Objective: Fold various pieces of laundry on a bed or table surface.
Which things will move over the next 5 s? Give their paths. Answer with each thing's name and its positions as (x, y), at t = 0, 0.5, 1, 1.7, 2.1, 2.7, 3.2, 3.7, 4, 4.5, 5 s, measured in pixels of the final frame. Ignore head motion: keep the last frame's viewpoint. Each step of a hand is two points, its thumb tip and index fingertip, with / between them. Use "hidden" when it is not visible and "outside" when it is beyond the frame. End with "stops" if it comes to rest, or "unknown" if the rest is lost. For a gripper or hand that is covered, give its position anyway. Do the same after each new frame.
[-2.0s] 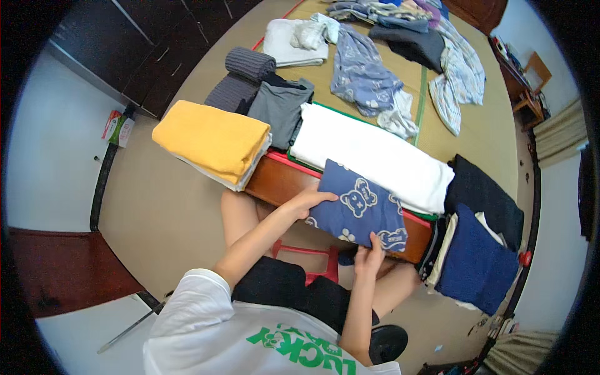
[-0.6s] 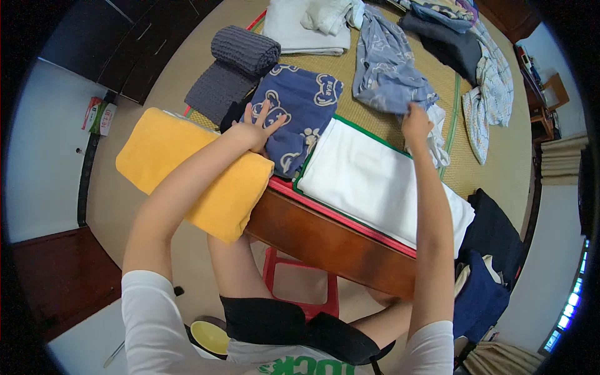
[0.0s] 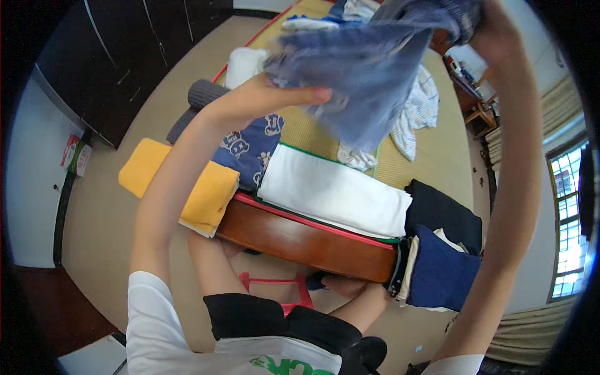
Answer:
blue bear-print pajama pants: (366, 70) (385, 167) (319, 219) (316, 214) (318, 218) (317, 218) (317, 217) (316, 220) (310, 229) (317, 237) (326, 258)
left hand: (323, 99)/(325, 71) (341, 174)/(373, 141) (308, 297)/(308, 278) (303, 292)/(310, 279) (305, 284)/(302, 273) (301, 281)/(301, 273) (301, 281)/(295, 270) (307, 294)/(310, 286) (320, 325)/(328, 321) (331, 319)/(338, 309) (342, 343)/(349, 325)
right hand: outside (489, 201)/(496, 164) (315, 291)/(318, 279) (296, 297)/(299, 285) (341, 288)/(340, 285) (316, 289)/(317, 286) (319, 291)/(315, 296) (311, 292)/(319, 281) (310, 293)/(312, 282) (350, 286)/(335, 273) (351, 283)/(335, 269)

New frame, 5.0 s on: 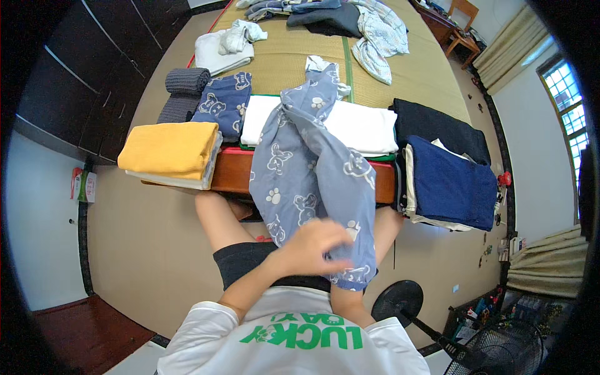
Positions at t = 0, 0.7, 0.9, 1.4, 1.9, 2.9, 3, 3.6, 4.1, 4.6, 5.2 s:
blue bear-print pajama pants: (311, 178) (306, 185) (305, 180) (305, 181) (307, 181) (304, 182) (309, 172) (305, 187) (332, 142) (328, 132) (330, 186)
left hand: (348, 265)/(349, 240) (312, 311)/(308, 306) (317, 258)/(310, 255) (327, 304)/(319, 300) (331, 221)/(322, 223) (327, 298)/(325, 288) (323, 268)/(321, 253) (207, 154)/(214, 149) (190, 117)/(198, 114) (211, 117)/(224, 118) (370, 303)/(369, 295)
right hand: (346, 201)/(327, 192) (338, 200)/(318, 190) (337, 202)/(316, 191) (344, 190)/(321, 179) (340, 180)/(314, 170) (339, 176)/(325, 168) (334, 199)/(337, 184) (385, 213)/(375, 202) (461, 166)/(450, 160) (483, 133)/(486, 129) (313, 232)/(306, 219)

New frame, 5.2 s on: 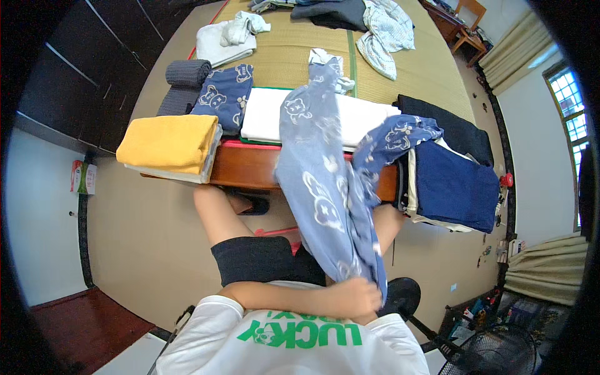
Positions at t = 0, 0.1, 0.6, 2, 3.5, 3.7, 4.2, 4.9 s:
blue bear-print pajama pants: (333, 183) (337, 184) (338, 183) (346, 214) (345, 217) (323, 211) (304, 111) (332, 104)
left hand: (368, 303)/(367, 295) (373, 305)/(372, 296) (326, 245)/(317, 237) (329, 241)/(317, 238) (312, 259)/(310, 260) (261, 153)/(266, 157) (106, 0)/outside (272, 70)/(256, 45)
right hand: (313, 229)/(307, 215) (314, 235)/(308, 221) (313, 256)/(307, 243) (322, 276)/(320, 262) (322, 219)/(326, 205) (335, 193)/(339, 181) (500, 207)/(499, 200) (472, 131)/(478, 123)

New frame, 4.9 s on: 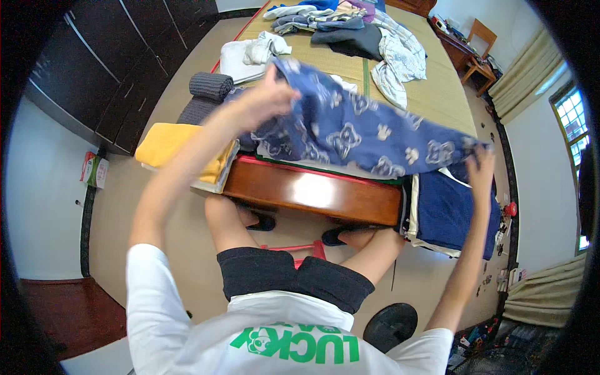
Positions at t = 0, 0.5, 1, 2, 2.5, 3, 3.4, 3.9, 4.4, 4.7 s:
blue bear-print pajama pants: (342, 129) (330, 144) (322, 145) (323, 147) (321, 154) (328, 162) (324, 163) (328, 161) (335, 173) (329, 170)
left hand: (291, 94)/(277, 69) (314, 198)/(318, 186) (309, 202)/(313, 192) (315, 206)/(314, 186) (329, 236)/(344, 217) (292, 209)/(291, 208) (289, 207)/(278, 203) (307, 201)/(308, 181) (294, 193)/(301, 175) (310, 189)/(311, 187)
right hand: (473, 157)/(479, 149) (327, 318)/(324, 321) outside/(400, 369) (310, 349)/(314, 341) (332, 205)/(339, 191) (366, 198)/(369, 192) (360, 197)/(358, 195) (360, 191)/(372, 181) (380, 202)/(401, 185) (355, 201)/(370, 180)

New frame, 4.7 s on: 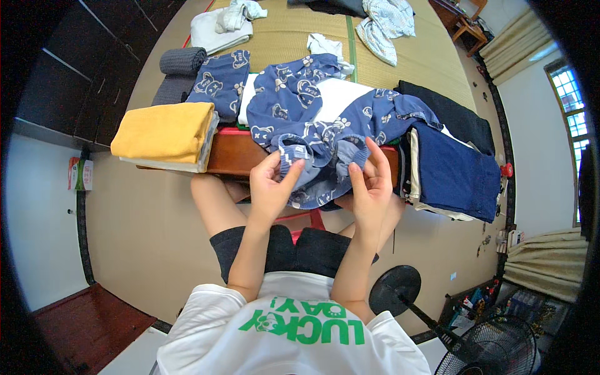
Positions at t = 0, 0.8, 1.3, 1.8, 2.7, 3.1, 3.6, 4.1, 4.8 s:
blue bear-print pajama pants: (319, 134) (315, 136) (313, 138) (313, 146) (318, 143) (318, 148) (318, 151) (324, 149) (318, 153)
left hand: (299, 158)/(300, 155) (321, 174)/(315, 176) (316, 170)/(309, 178) (314, 210)/(308, 209) (283, 210)/(277, 198) (283, 209)/(289, 195) (285, 209)/(290, 191) (290, 208)/(291, 201) (277, 190)/(282, 181)
right hand: (351, 167)/(366, 142) (333, 172)/(336, 153) (327, 179)/(329, 162) (324, 185)/(324, 178) (336, 184)/(330, 175) (338, 196)/(341, 175) (344, 195)/(342, 182) (370, 191)/(374, 180) (337, 250)/(333, 247)

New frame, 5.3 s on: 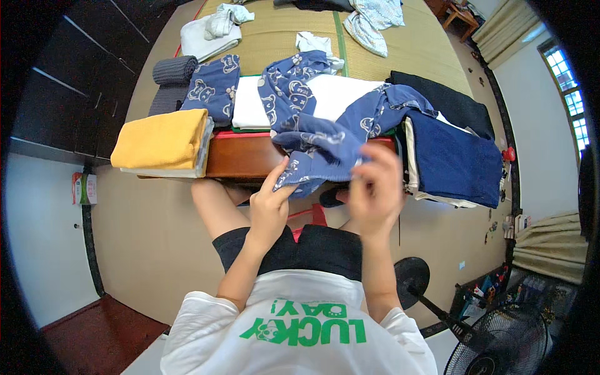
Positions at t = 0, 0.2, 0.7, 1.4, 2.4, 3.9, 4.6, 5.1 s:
blue bear-print pajama pants: (321, 136) (311, 143) (311, 139) (311, 141) (315, 147) (318, 150) (314, 145) (315, 143)
left hand: (282, 192)/(291, 181) (265, 182)/(274, 166) (269, 184)/(280, 166) (269, 185)/(281, 168) (275, 191)/(278, 182) (277, 215)/(272, 206) (276, 197)/(284, 189) (294, 199)/(305, 181)
right hand: (359, 172)/(360, 164) (318, 205)/(326, 193) (294, 193)/(287, 192) (304, 204)/(301, 196) (334, 211)/(341, 201) (351, 209)/(347, 204) (337, 223)/(343, 198) (304, 208)/(314, 196)

